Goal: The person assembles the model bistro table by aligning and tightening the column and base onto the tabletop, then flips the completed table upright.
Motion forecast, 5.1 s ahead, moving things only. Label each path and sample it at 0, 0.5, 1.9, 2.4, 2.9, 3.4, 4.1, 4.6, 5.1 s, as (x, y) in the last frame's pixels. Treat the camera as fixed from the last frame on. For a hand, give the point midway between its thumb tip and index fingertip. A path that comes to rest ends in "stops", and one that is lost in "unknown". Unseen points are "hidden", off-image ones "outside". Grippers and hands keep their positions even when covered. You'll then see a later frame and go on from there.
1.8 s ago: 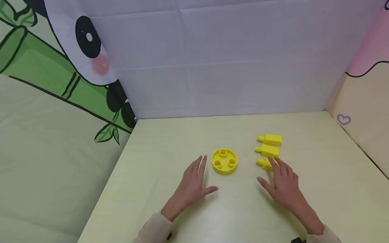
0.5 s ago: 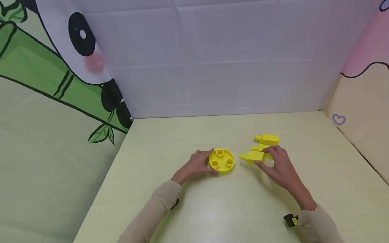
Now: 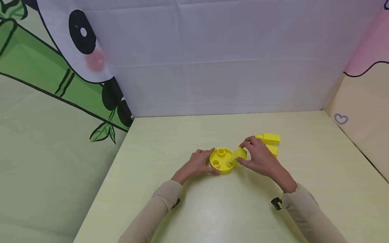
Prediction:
yellow plastic table leg: (238, 156) (230, 152) (234, 153) (235, 155) (235, 156) (234, 158) (232, 159) (230, 158) (229, 157)
right hand: (234, 155) (223, 150) (229, 149) (231, 153) (233, 156) (230, 157) (228, 158) (224, 156) (223, 156)

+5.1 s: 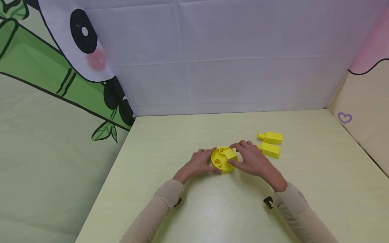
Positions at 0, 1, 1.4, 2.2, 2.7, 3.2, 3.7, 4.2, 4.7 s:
yellow plastic table leg: (269, 151) (269, 151) (269, 151) (269, 151) (269, 151) (269, 151) (269, 151) (269, 149) (258, 141)
right hand: (224, 155) (225, 151) (226, 150) (230, 151) (231, 153) (233, 156) (242, 149) (269, 149) (255, 142)

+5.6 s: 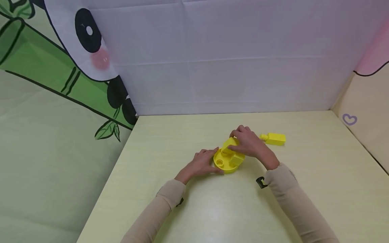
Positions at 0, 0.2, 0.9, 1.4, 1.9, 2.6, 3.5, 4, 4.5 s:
right hand: (224, 144) (220, 144) (222, 147) (220, 149) (220, 144) (216, 143) (220, 140) (219, 137) (223, 138)

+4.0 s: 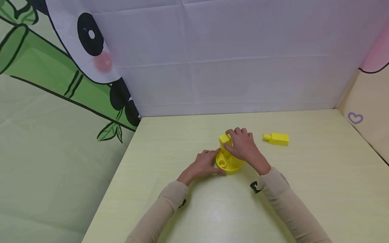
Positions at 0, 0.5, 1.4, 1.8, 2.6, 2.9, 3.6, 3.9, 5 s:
right hand: (220, 139) (224, 140) (227, 144) (227, 147) (222, 147) (223, 149) (220, 143) (220, 143) (221, 138)

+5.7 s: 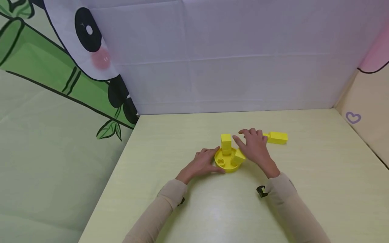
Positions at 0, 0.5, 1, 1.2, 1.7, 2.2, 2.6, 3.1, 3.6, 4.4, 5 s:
yellow plastic table leg: (277, 138) (275, 137) (278, 136) (277, 136) (268, 131) (234, 145) (228, 152) (221, 152) (216, 152) (221, 153) (223, 154)
right hand: (231, 135) (273, 136) (277, 137) (278, 138) (268, 131) (231, 144) (222, 152) (213, 151) (208, 148) (215, 151) (217, 152)

